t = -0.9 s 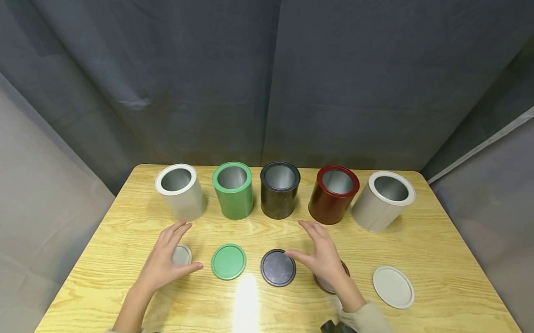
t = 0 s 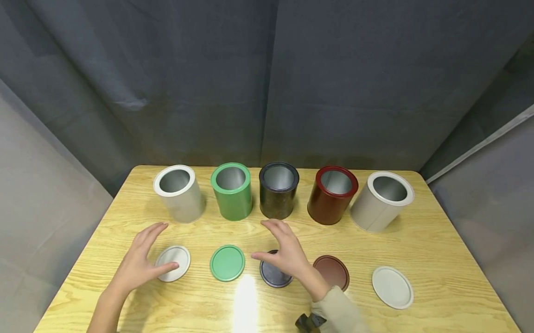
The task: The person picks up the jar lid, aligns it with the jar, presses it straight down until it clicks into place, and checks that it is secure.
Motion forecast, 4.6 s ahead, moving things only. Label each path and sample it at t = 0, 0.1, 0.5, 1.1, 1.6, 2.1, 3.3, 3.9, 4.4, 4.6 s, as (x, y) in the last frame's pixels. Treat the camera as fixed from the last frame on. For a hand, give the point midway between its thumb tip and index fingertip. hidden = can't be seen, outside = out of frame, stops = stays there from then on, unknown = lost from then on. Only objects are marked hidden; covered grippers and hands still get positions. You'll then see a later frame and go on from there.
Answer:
left hand: (184, 242) (182, 242) (178, 246) (173, 251) (170, 253) (172, 256) (174, 261) stops
right hand: (264, 236) (261, 236) (247, 238) (231, 241) (219, 244) (208, 249) (196, 261) (194, 261) stops

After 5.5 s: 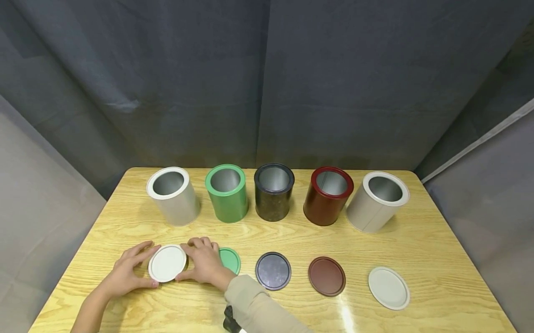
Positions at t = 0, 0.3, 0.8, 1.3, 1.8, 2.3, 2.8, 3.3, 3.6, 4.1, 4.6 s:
white round lid: (168, 263) (167, 261) (167, 260) (166, 258) (165, 254) (164, 250) (164, 243) (164, 237) (162, 234) (162, 227) (162, 219)
left hand: (171, 261) (170, 260) (171, 260) (169, 258) (168, 254) (166, 251) (165, 246) (164, 239) (164, 236) (164, 230) (163, 223)
right hand: (187, 258) (187, 256) (187, 255) (186, 253) (186, 250) (185, 246) (187, 240) (185, 234) (184, 231) (184, 226) (184, 218)

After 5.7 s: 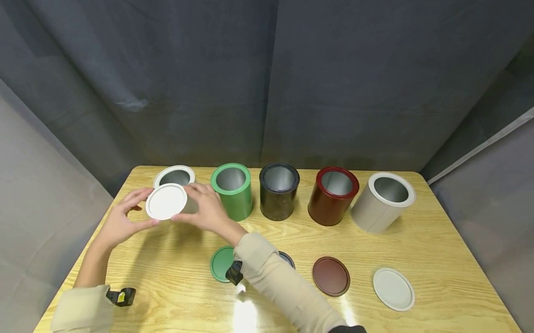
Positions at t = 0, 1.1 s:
white round lid: (167, 202) (169, 184)
left hand: (167, 205) (172, 188)
right hand: (189, 201) (190, 184)

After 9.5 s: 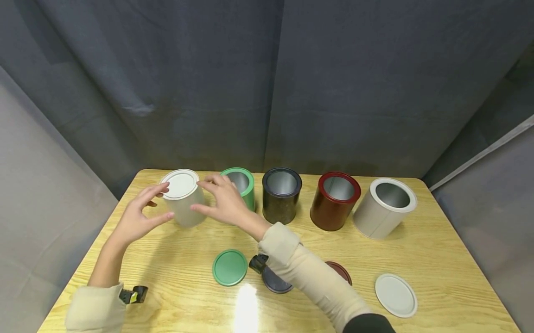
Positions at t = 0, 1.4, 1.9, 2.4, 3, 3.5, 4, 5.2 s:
left hand: (182, 199) (199, 218) (206, 223) (213, 231) (219, 241) (222, 247) (227, 252) (230, 260)
right hand: (205, 194) (219, 214) (225, 220) (233, 229) (243, 236) (248, 246) (248, 253) (249, 262)

